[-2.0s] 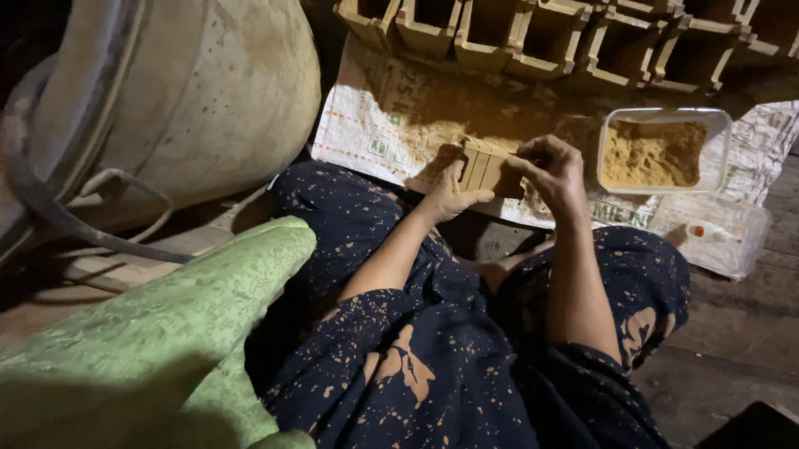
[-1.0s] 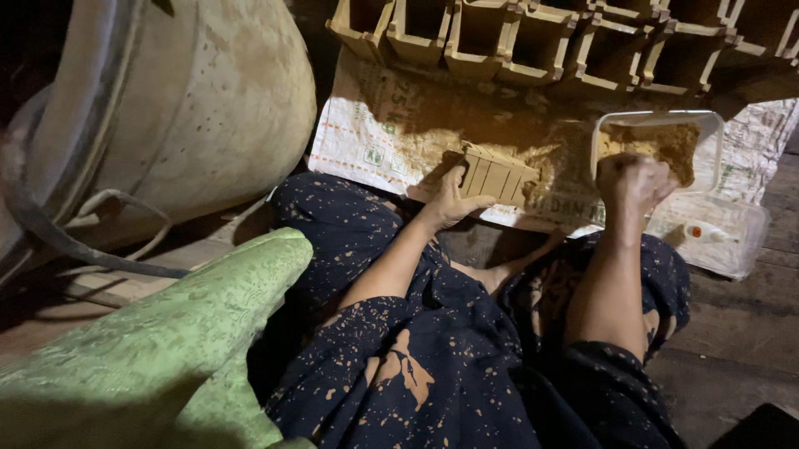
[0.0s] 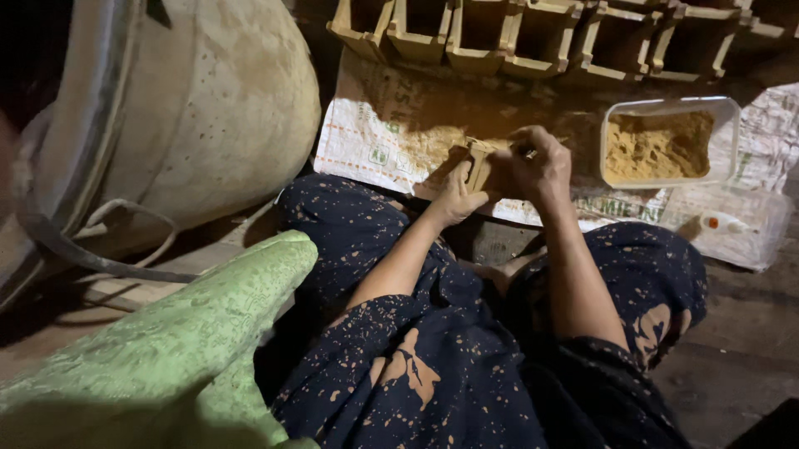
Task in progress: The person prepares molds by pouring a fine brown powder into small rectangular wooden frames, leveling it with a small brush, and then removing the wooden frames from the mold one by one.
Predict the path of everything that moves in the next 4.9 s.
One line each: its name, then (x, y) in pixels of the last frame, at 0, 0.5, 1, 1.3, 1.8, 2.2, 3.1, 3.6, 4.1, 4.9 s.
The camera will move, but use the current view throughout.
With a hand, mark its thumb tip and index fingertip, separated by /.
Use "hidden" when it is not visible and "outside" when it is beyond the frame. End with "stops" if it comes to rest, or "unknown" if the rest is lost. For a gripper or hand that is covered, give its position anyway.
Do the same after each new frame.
left hand: (483, 199)/(468, 185) (500, 199)/(466, 166) (477, 198)/(471, 186) (468, 198)/(471, 186) (490, 202)/(469, 179) (500, 193)/(467, 161) (470, 204)/(475, 182) (480, 198)/(473, 180) (499, 198)/(465, 166) (495, 200)/(468, 189)
right hand: (503, 151)/(514, 139) (630, 143)/(627, 149) (499, 157)/(502, 151) (488, 155)/(497, 145) (588, 122)/(590, 124) (618, 141)/(618, 140) (485, 145)/(493, 132) (551, 127)/(549, 128) (614, 161)/(614, 167) (539, 170)/(554, 169)

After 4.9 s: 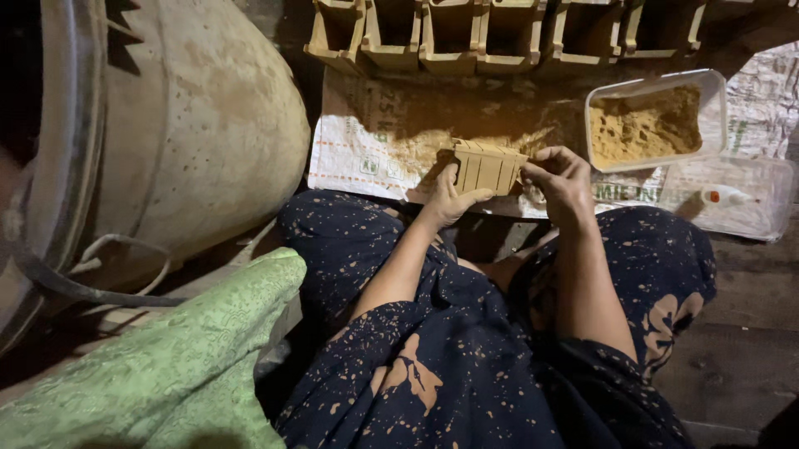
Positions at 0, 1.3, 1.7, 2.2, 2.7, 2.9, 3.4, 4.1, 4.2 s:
small white glue bottle with red label: (725, 196) (725, 196) (725, 196) (725, 196) (725, 196) (725, 200) (632, 169) (464, 182) (463, 181)
left hand: (483, 196)/(456, 187) (483, 196)/(460, 183) (482, 197)/(460, 185) (484, 197)/(460, 179) (493, 188)/(465, 166) (492, 190)/(471, 166) (490, 199)/(473, 174) (485, 200)/(467, 182) (487, 198)/(471, 181)
right hand: (521, 160)/(537, 158) (541, 150)/(542, 151) (503, 155)/(515, 142) (530, 133)/(535, 128) (736, 219)/(790, 219) (696, 192)/(726, 184) (625, 172)/(630, 171) (477, 185)/(476, 174) (479, 186)/(475, 176)

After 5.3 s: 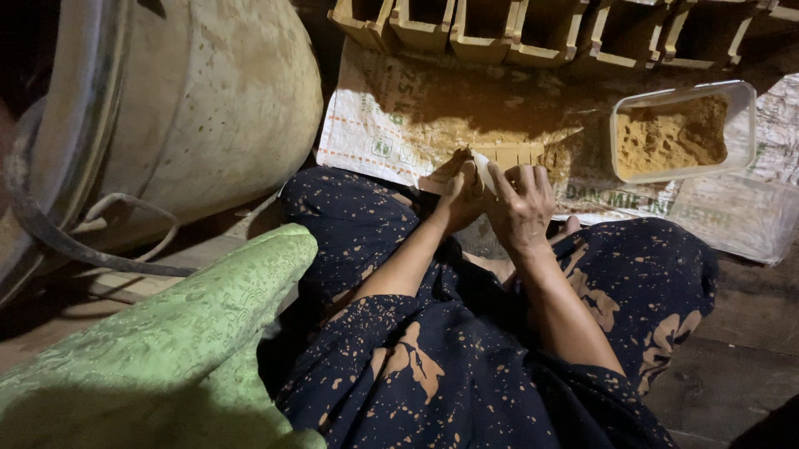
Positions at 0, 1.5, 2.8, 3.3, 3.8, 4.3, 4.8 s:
small white glue bottle with red label: (487, 173) (495, 175) (521, 173) (531, 172) (545, 170) (749, 189) (735, 202)
left hand: (497, 186)/(482, 188) (495, 151)/(492, 166) (505, 187)/(491, 170) (502, 186)/(492, 175) (500, 193)/(488, 172) (503, 196)/(490, 167) (506, 198)/(490, 179)
right hand: (492, 178)/(492, 171) (502, 183)/(499, 171) (528, 181)/(525, 172) (538, 181)/(536, 171) (548, 181)/(550, 173) (737, 179)/(752, 180) (713, 189)/(731, 198)

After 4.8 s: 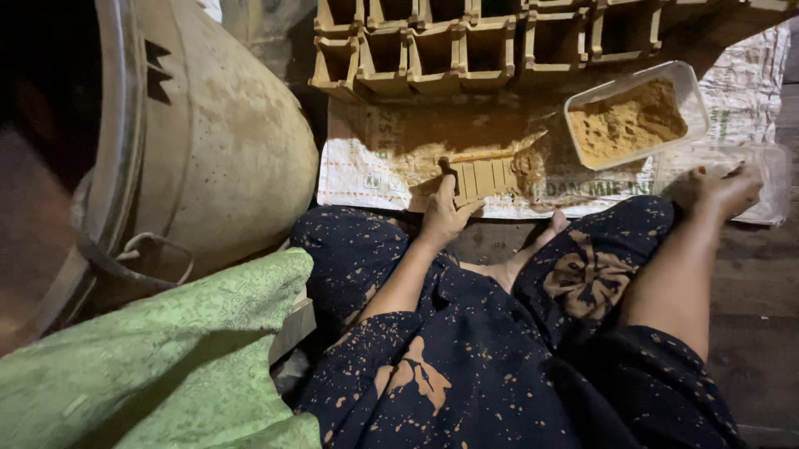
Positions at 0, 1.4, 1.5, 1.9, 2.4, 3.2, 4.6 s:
small grooved wooden box: (482, 177) (496, 187) (494, 187) (501, 183) (488, 180) (453, 165) (467, 153)
small white glue bottle with red label: (722, 172) (499, 172) (501, 172) (553, 154) (706, 167) stops
left hand: (483, 203)/(465, 189) (496, 215)/(489, 182) (494, 214)/(486, 180) (499, 206)/(483, 191) (489, 205)/(473, 189) (440, 154)/(434, 158) (456, 166)/(450, 170)
right hand: (699, 165)/(720, 170) (513, 180)/(512, 170) (515, 179)/(514, 169) (559, 166)/(567, 156) (692, 162)/(713, 168) (529, 184)/(530, 158) (503, 153)/(501, 155)

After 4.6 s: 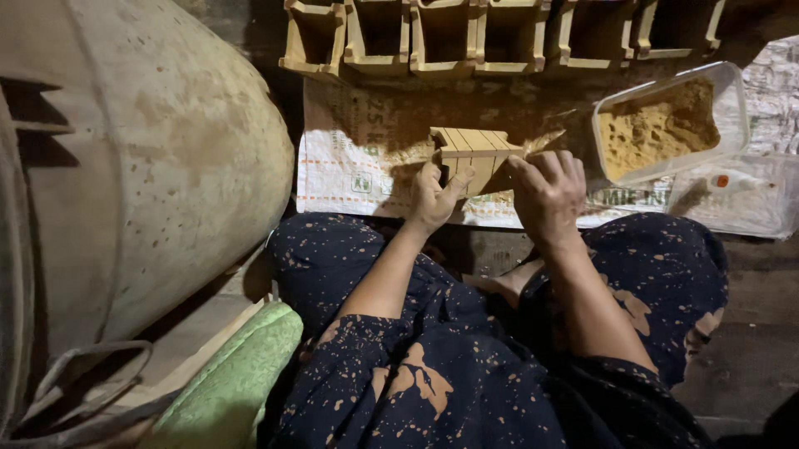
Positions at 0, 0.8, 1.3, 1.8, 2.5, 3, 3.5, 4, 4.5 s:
left hand: (463, 175)/(453, 176) (478, 179)/(443, 186) (468, 180)/(455, 168) (469, 183)/(456, 171) (476, 184)/(455, 184) stops
right hand: (520, 162)/(518, 165) (650, 151)/(642, 136) (548, 165)/(550, 153) (514, 157)/(524, 149) (505, 162)/(523, 148) (627, 129)/(621, 139) (536, 154)/(536, 148) (494, 162)/(513, 144) (495, 149)/(518, 138)

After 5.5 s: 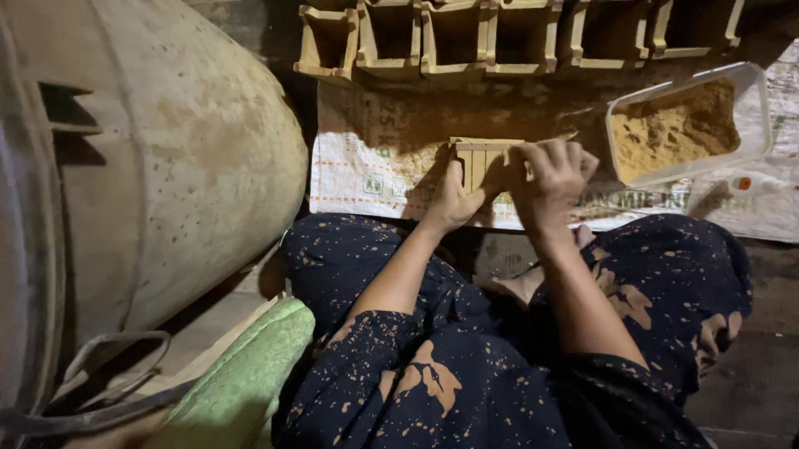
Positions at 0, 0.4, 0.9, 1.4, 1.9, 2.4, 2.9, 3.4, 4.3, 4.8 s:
left hand: (484, 190)/(468, 180) (480, 199)/(469, 168) (488, 195)/(475, 170) (501, 194)/(471, 178) (490, 193)/(481, 160) (485, 199)/(479, 178) (491, 199)/(481, 179) (498, 191)/(481, 168) (472, 201)/(482, 166) (494, 198)/(485, 160)
right hand: (522, 155)/(516, 154) (484, 182)/(492, 156) (484, 175)/(487, 146) (627, 139)/(645, 145) (510, 158)/(504, 147) (499, 161)/(507, 140) (524, 132)/(531, 123) (632, 134)/(637, 131) (479, 142)/(492, 127) (513, 120)/(519, 113)

